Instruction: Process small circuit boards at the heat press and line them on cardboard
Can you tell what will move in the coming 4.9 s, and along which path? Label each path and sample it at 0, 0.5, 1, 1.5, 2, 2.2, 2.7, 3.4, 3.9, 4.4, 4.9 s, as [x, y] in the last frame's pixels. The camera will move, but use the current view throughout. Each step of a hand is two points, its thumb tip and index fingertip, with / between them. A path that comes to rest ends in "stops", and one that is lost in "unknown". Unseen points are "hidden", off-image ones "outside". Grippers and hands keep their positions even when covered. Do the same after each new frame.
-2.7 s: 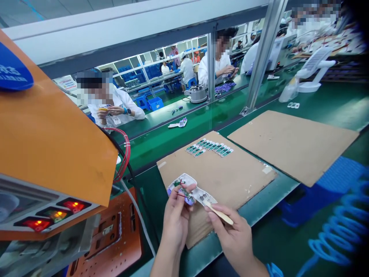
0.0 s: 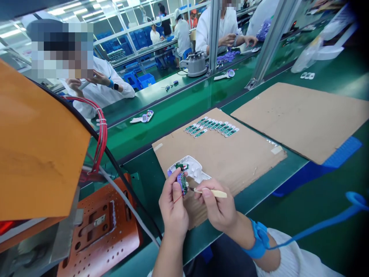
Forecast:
white plastic housing with wired green circuit board and purple panel: [184, 172] [185, 173] [185, 173] [186, 173] [186, 174] [187, 174] [189, 178] [190, 180] [191, 180] stops
small blade with cream taped handle: [212, 192] [212, 190] [211, 189] [214, 189] [212, 190] [212, 191] [219, 191] [219, 189] [218, 191] [222, 191] [219, 191]
left hand: [176, 182]/[179, 170] [178, 182]/[182, 171] [179, 183]/[185, 173] [180, 182]/[184, 172] [181, 184]/[185, 172] [183, 185]/[184, 174] [184, 189]/[183, 178] [185, 191]/[185, 181] [187, 190]/[187, 179] stops
right hand: [204, 190]/[195, 192] [206, 188]/[197, 191] [205, 185]/[197, 189] [205, 186]/[198, 189] [204, 186]/[198, 190] [203, 190]/[199, 192] [208, 189]/[202, 193] [210, 188]/[203, 193] [206, 188]/[203, 194] [212, 185]/[207, 193] [208, 189]/[203, 196]

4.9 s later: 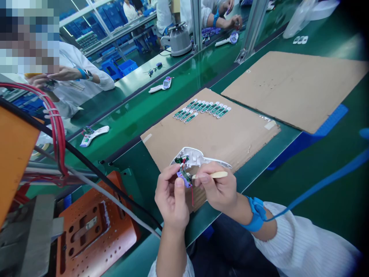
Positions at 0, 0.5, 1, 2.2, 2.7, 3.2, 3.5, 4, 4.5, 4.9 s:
left hand: [179, 178]/[179, 167] [180, 178]/[180, 167] [178, 179]/[178, 168] [178, 178]/[178, 169] [176, 178]/[177, 167] [171, 177]/[172, 166] [170, 176]/[170, 165] [173, 177]/[172, 167] [172, 178]/[174, 165] [175, 179]/[179, 166]

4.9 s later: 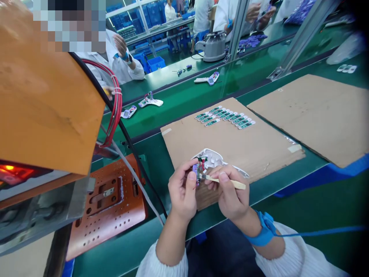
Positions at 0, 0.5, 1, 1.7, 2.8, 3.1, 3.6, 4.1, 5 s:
left hand: [193, 173]/[198, 162] [192, 172]/[196, 162] [192, 172]/[196, 162] [197, 173]/[202, 164] [188, 171]/[190, 160] [189, 172]/[194, 162] stops
right hand: [222, 174]/[212, 180] [223, 177]/[212, 179] [222, 174]/[212, 178] [226, 174]/[215, 180] [224, 176]/[215, 169] [217, 176]/[207, 177] [216, 173]/[207, 177] [218, 171]/[209, 175] [215, 171]/[207, 179]

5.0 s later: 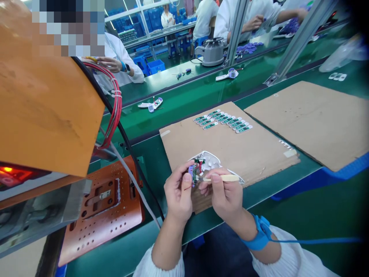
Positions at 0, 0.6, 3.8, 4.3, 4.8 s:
white plastic housing with wired green circuit board and purple panel: [197, 168] [185, 227] hidden hidden outside
small blade with cream taped handle: [223, 178] [245, 253] hidden hidden hidden
left hand: [188, 173]/[193, 163] [173, 217]/[187, 201] unknown
right hand: [213, 174]/[204, 181] [218, 245]/[216, 257] unknown

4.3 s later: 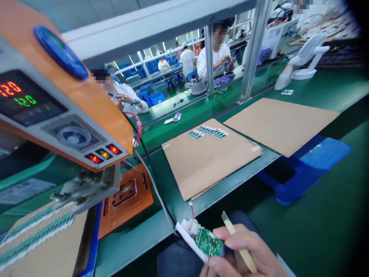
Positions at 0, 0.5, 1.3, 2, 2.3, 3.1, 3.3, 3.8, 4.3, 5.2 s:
white plastic housing with wired green circuit board and purple panel: hidden [199, 248] [187, 262] [192, 267] [194, 268] stops
small blade with cream taped handle: hidden [230, 252] [226, 266] [226, 267] outside [233, 274] [233, 272] [226, 263] [230, 264] [235, 271]

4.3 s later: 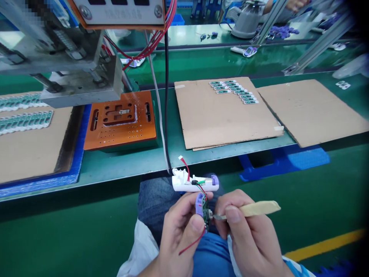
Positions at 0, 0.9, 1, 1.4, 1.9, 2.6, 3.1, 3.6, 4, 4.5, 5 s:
small blade with cream taped handle: [248, 210] [250, 216] [250, 216] [249, 214] [247, 214] [247, 220] [247, 216] [243, 211] [240, 215] [243, 214] [242, 210]
right hand: [227, 206]/[220, 223] [224, 210]/[216, 222] [224, 210]/[216, 222] [232, 208]/[222, 225] [228, 210]/[220, 227] [227, 213]/[219, 231] [233, 211]/[219, 225] [224, 207]/[217, 226] [224, 208]/[214, 230] [228, 208]/[219, 226] [228, 202]/[219, 223]

